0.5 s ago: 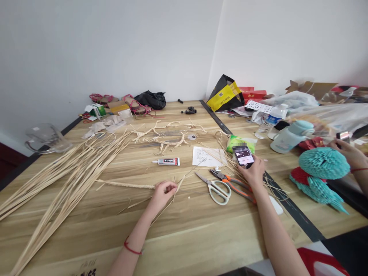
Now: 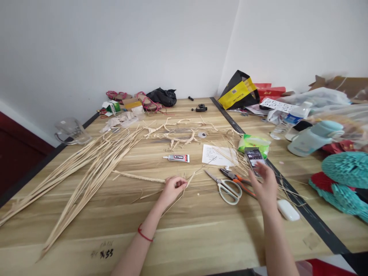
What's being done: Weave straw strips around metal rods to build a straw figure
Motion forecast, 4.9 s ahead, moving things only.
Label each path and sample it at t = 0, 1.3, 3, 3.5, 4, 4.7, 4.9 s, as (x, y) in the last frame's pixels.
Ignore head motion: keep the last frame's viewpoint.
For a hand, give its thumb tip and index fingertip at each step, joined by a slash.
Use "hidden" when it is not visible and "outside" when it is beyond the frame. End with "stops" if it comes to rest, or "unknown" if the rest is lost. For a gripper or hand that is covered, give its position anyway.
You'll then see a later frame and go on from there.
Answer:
right hand: (249, 171)/(257, 163) (197, 267)/(192, 255) (262, 174)/(262, 169) (268, 169)/(270, 166) (265, 168)/(265, 159) (191, 183)/(191, 184) (188, 182)/(191, 184)

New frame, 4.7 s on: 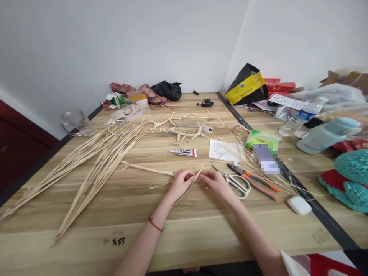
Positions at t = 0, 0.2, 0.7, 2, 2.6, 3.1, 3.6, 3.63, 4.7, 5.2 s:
straw-wrapped metal rod with loose strips: (162, 172) (162, 173) (162, 173) (161, 162) (165, 163) (164, 166) (164, 164) (164, 164) (167, 162) (168, 160)
left hand: (195, 177)/(196, 179) (195, 176)/(195, 178) (190, 172)/(193, 173) (182, 164)/(181, 167) (187, 171)/(187, 173) (187, 170)/(190, 167) (189, 174)/(192, 174) (188, 174)/(192, 173) (191, 175)/(193, 174) (180, 175)/(189, 173)
right hand: (200, 176)/(199, 178) (197, 175)/(199, 177) (197, 172)/(199, 175) (203, 167)/(204, 169) (203, 169)/(202, 170) (202, 169)/(202, 169) stops

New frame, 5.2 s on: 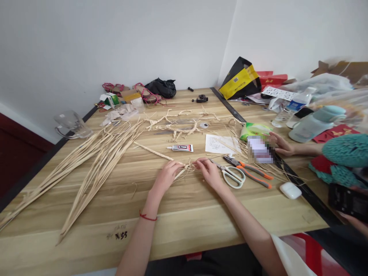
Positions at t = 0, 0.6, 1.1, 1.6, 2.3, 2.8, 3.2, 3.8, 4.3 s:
left hand: (177, 169)/(187, 167) (172, 167)/(178, 168) (187, 168)/(189, 169) (186, 168)/(186, 169) (182, 168)/(183, 170) (186, 172)/(185, 169) (190, 170)/(187, 169) stops

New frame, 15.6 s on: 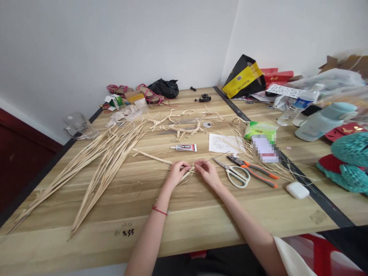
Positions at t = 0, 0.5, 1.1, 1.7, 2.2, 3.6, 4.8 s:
straw-wrapped metal rod with loose strips: (164, 161) (165, 160) (172, 152) (170, 154) (166, 157) (165, 165) (166, 163)
right hand: (195, 165)/(195, 165) (197, 164)/(198, 164) (201, 161)/(203, 160) (199, 162)/(201, 162) (196, 164)/(198, 164) (196, 165)/(195, 163) (203, 159)/(201, 158)

